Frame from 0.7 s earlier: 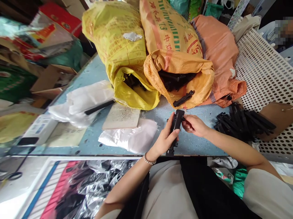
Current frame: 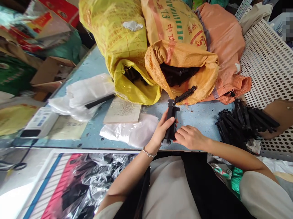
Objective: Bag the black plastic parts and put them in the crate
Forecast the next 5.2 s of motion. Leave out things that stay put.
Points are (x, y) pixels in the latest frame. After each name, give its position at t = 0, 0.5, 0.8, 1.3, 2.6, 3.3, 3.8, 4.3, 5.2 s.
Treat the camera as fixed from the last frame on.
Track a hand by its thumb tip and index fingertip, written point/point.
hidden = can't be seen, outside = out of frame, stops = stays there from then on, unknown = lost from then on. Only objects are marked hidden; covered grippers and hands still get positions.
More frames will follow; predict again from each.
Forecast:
black plastic part: (171, 120) (169, 127) (189, 132) stops
black plastic part: (185, 95) (185, 96) (171, 105) (179, 126) (175, 132) hidden hidden hidden (183, 134)
black plastic part: hidden hidden hidden hidden hidden (181, 123) (177, 121) (163, 124) (174, 132)
left hand: (174, 118)/(174, 110) (165, 125)/(164, 118) (171, 117)/(162, 106) (182, 125)/(179, 115) (172, 127)/(172, 118) (176, 114)/(190, 118) (179, 116)/(179, 119) (166, 119)/(160, 113) (177, 115)/(167, 94)
right hand: (173, 143)/(179, 139) (189, 95)/(184, 91) (178, 113)/(178, 109) (181, 123)/(189, 123) (182, 84)/(179, 83) (194, 100)/(183, 99) (186, 105)/(184, 116) (169, 129)/(172, 130) (180, 91)/(175, 87)

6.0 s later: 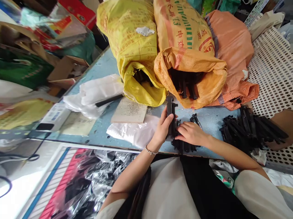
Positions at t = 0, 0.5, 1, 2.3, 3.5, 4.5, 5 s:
black plastic part: (171, 119) (163, 126) (170, 131) (167, 152) (161, 145) (161, 138) (122, 163)
clear plastic bag: hidden hidden hidden hidden (145, 133) (156, 135) (121, 160)
left hand: (173, 115)/(171, 107) (167, 124)/(158, 111) (167, 129)/(167, 122) (165, 158)/(169, 136) (142, 133)/(147, 131) (150, 156)/(157, 147) (116, 181)/(123, 169)
right hand: (175, 137)/(179, 133) (180, 113)/(179, 115) (195, 97)/(196, 97) (171, 173)/(172, 158) (163, 158)/(160, 157) (169, 143)/(162, 148) (156, 159)/(148, 151)

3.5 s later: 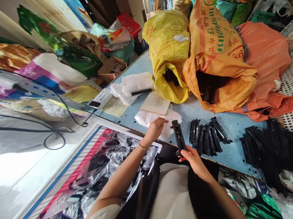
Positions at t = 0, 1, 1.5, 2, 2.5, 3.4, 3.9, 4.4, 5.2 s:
black plastic part: (206, 140) (206, 140) (206, 140) (206, 140) (206, 140) (206, 140) (205, 140) (198, 141) (198, 140)
black plastic part: (195, 132) (195, 132) (195, 132) (191, 133) (187, 135) (178, 130) hidden hidden hidden
black plastic part: (179, 138) (181, 131) (148, 144) hidden hidden hidden hidden hidden hidden
clear plastic bag: (166, 125) (177, 127) (147, 141) hidden hidden hidden hidden hidden hidden
clear plastic bag: hidden hidden hidden hidden (169, 123) (176, 126) hidden hidden hidden
left hand: (163, 124)/(168, 123) (170, 145)/(179, 137) (142, 158)/(148, 149) (163, 131)/(165, 129) (169, 123)/(168, 125) (174, 145)/(185, 138) unknown
right hand: (180, 150)/(177, 150) (188, 137)/(179, 141) (175, 149)/(169, 140) unknown

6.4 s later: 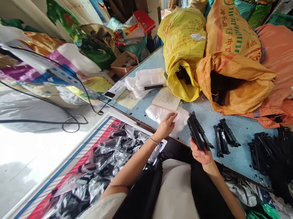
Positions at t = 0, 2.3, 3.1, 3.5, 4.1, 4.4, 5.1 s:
black plastic part: (221, 141) (221, 141) (221, 141) (221, 141) (184, 134) (191, 126) (151, 150)
black plastic part: (199, 133) (140, 150) hidden hidden hidden hidden hidden
clear plastic bag: (179, 119) (140, 150) hidden hidden hidden hidden hidden
clear plastic bag: hidden hidden hidden (179, 121) (181, 120) (190, 122) (153, 149)
left hand: (172, 122)/(178, 114) (148, 154)/(147, 150) (179, 136)/(180, 133) (177, 124)/(176, 126) (175, 124)/(182, 118) (183, 144)/(195, 138) (155, 149)/(156, 151)
right hand: (195, 141)/(190, 140) (185, 149)/(183, 146) (217, 150)/(212, 145) (226, 151)/(225, 147) (189, 142)/(189, 142) (192, 135)/(191, 136) (222, 130)/(221, 126)

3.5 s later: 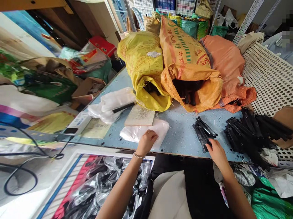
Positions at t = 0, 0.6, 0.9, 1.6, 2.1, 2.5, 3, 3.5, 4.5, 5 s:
black plastic part: (202, 136) (166, 143) (169, 133) (138, 174) hidden hidden hidden hidden hidden hidden
black plastic part: (206, 127) (206, 127) (206, 127) (205, 126) (191, 131) (175, 136) (167, 139) (177, 137) (176, 134) (179, 133)
clear plastic bag: (158, 132) (158, 131) (166, 130) (139, 171) hidden hidden hidden hidden hidden hidden
clear plastic bag: hidden hidden hidden hidden (160, 131) (158, 131) (157, 129) (168, 128) (175, 130) (178, 129)
left hand: (157, 135)/(157, 138) (152, 136)/(158, 129) (164, 154)/(171, 144) (142, 170)/(143, 172) (157, 134)/(157, 137) (154, 133)/(153, 134) (153, 137)/(158, 129) (164, 144)/(170, 134) (177, 142)/(177, 137) unknown
right hand: (207, 143)/(207, 140) (171, 149)/(172, 149) (171, 141)/(172, 143) (200, 126)/(198, 122) (198, 134)/(199, 131) (180, 143)/(180, 146) (172, 146)/(169, 147) (181, 145)/(177, 146) (235, 98)/(224, 98) (235, 86)/(227, 87)

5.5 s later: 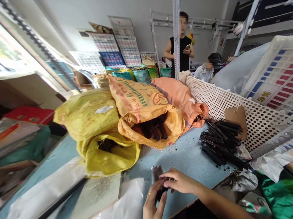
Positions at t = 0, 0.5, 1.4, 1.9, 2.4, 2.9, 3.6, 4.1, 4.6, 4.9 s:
black plastic part: (159, 183) (149, 205) hidden hidden hidden hidden hidden hidden hidden hidden
black plastic part: hidden hidden hidden hidden (157, 126) (175, 165) (168, 166) (164, 165) (165, 175) (169, 180)
clear plastic bag: (158, 178) (147, 199) hidden hidden hidden hidden hidden hidden hidden hidden
left hand: (164, 192)/(165, 183) (151, 211)/(153, 197) unknown
right hand: (165, 186)/(160, 178) (159, 202)/(157, 201) unknown

